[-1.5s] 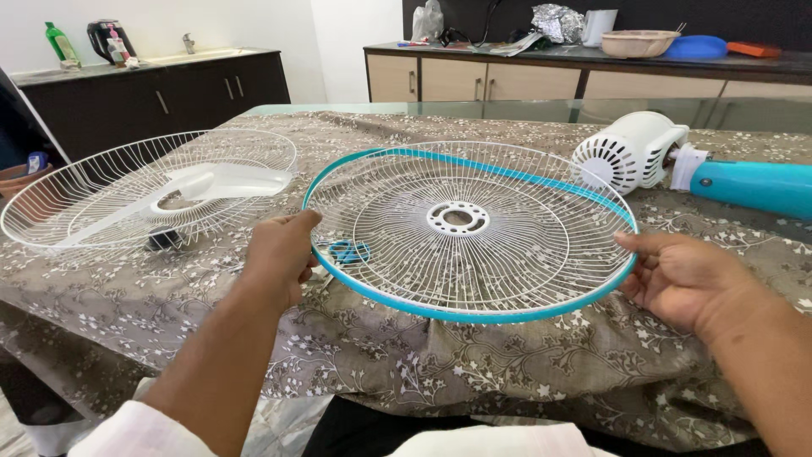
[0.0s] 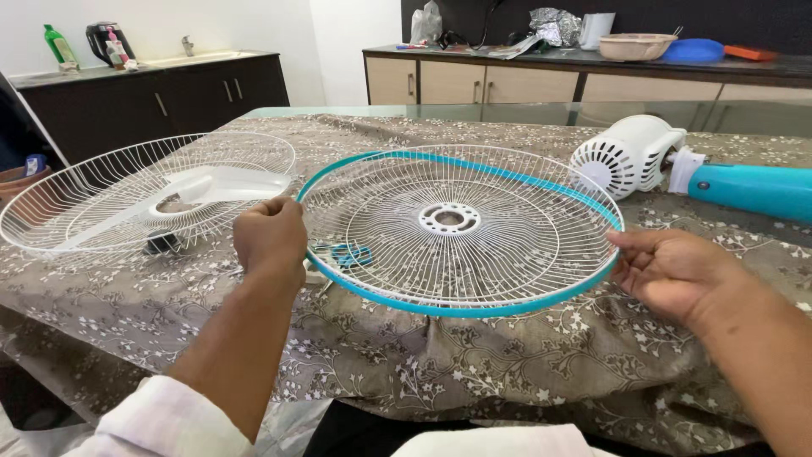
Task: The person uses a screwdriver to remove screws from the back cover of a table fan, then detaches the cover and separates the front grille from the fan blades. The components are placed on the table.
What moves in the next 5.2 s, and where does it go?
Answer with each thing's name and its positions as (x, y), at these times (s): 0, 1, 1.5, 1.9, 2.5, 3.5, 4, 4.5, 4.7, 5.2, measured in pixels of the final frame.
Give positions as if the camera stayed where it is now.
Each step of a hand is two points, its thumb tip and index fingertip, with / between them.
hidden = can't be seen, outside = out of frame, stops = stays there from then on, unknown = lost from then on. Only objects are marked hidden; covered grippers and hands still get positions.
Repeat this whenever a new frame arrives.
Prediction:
turquoise plastic rim ring: (459, 234) (458, 227) (449, 215) (449, 212) (449, 226) (456, 232) (456, 228) (481, 222) (480, 215) (507, 188)
white wire fan grille with perforated hub: (449, 220) (448, 214) (440, 208) (435, 205) (438, 215) (437, 223) stops
left hand: (296, 208)/(297, 207) (442, 305)/(438, 298) (423, 280)/(416, 271) (396, 277)/(389, 277) (374, 301)/(366, 301) (382, 320)/(378, 316) (389, 327)/(382, 301) (396, 315)/(407, 305) (449, 284)/(458, 269) (512, 264)/(506, 222)
right hand: (615, 231)/(605, 232) (615, 225)/(624, 239) (556, 262)/(562, 242) (602, 222)/(603, 206) (610, 240)/(586, 246) (613, 205)/(600, 217) (603, 212)/(598, 218) (639, 187)/(640, 190) (655, 169)/(638, 187) (563, 248)/(558, 236)

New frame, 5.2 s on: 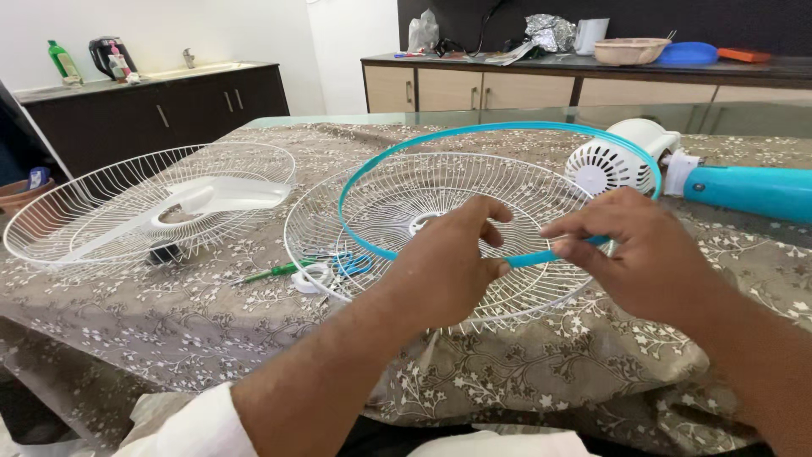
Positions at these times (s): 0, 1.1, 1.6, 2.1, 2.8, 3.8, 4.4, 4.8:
turquoise plastic rim ring: (500, 196) (440, 212) (453, 209) (442, 206) (442, 214) (453, 199) (503, 161) (518, 154)
green-handled screwdriver: (274, 272) (274, 272) (274, 272) (229, 249) (469, 276) (541, 222) (548, 250) (551, 248)
left hand: (507, 271)/(500, 229) (496, 272)/(503, 240) (264, 272)/(255, 255) (223, 261)/(220, 266) (437, 286)/(430, 272) (461, 220)/(460, 211) (477, 236)/(470, 230) (472, 239)/(475, 235)
right hand: (556, 254)/(552, 242) (504, 259)/(505, 241) (535, 258)/(557, 242) (570, 237)/(571, 223) (491, 300)/(493, 268) (551, 246)/(542, 230) (564, 268)/(553, 244) (573, 264)/(561, 245)

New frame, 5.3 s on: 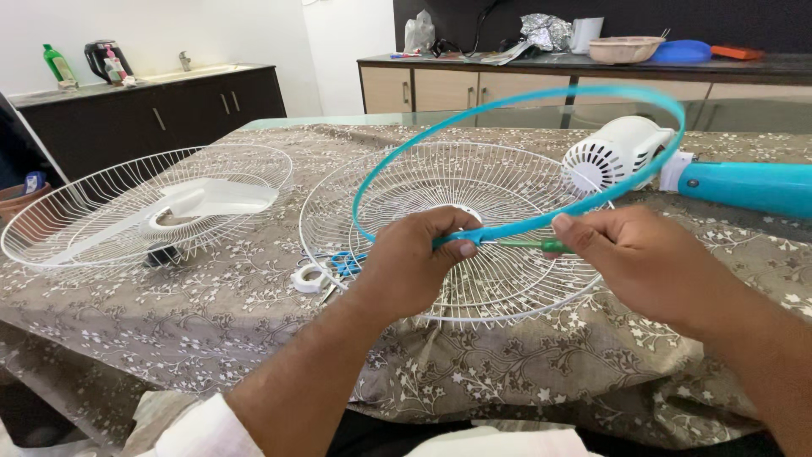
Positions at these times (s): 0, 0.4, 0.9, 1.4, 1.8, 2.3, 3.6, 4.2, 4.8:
turquoise plastic rim ring: (518, 166) (501, 181) (500, 184) (501, 183) (492, 187) (466, 190) (485, 189) stops
left hand: (471, 250)/(471, 239) (488, 263)/(486, 249) (492, 256)/(478, 239) (488, 256)/(482, 246) (481, 267)/(481, 246) (489, 265)/(485, 241) (466, 267)/(488, 243) (465, 265)/(476, 263) (463, 255)/(469, 261)
right hand: (569, 231)/(565, 259) (558, 251)/(568, 263) (567, 251)/(569, 257) (540, 260)/(543, 245) (554, 257)/(568, 244) (546, 256)/(557, 242) (544, 266)/(561, 246) (555, 251)/(559, 240) (559, 253)/(564, 250)

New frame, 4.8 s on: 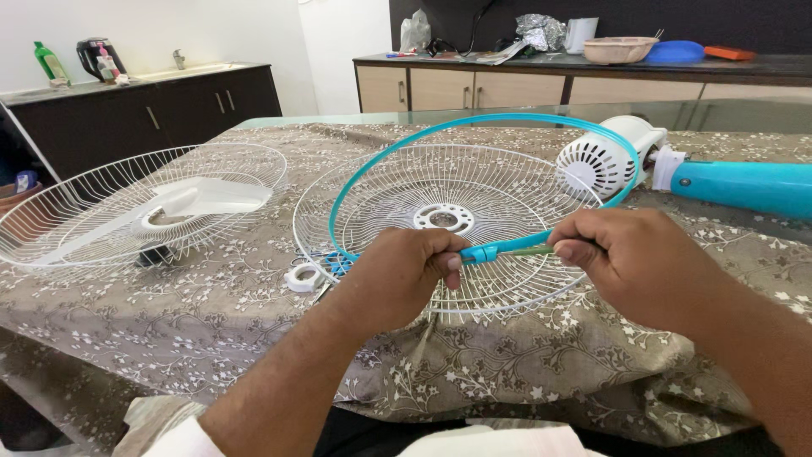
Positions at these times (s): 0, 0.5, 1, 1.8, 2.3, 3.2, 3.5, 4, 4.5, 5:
right hand: (555, 252)/(560, 249) (553, 265)/(557, 250) (543, 258)/(552, 238) (537, 257)/(547, 254) (537, 265)/(546, 244) (535, 258)/(540, 238) (541, 259)/(548, 241) (536, 256)/(551, 245) (544, 251)/(552, 241) (538, 260)/(551, 235)

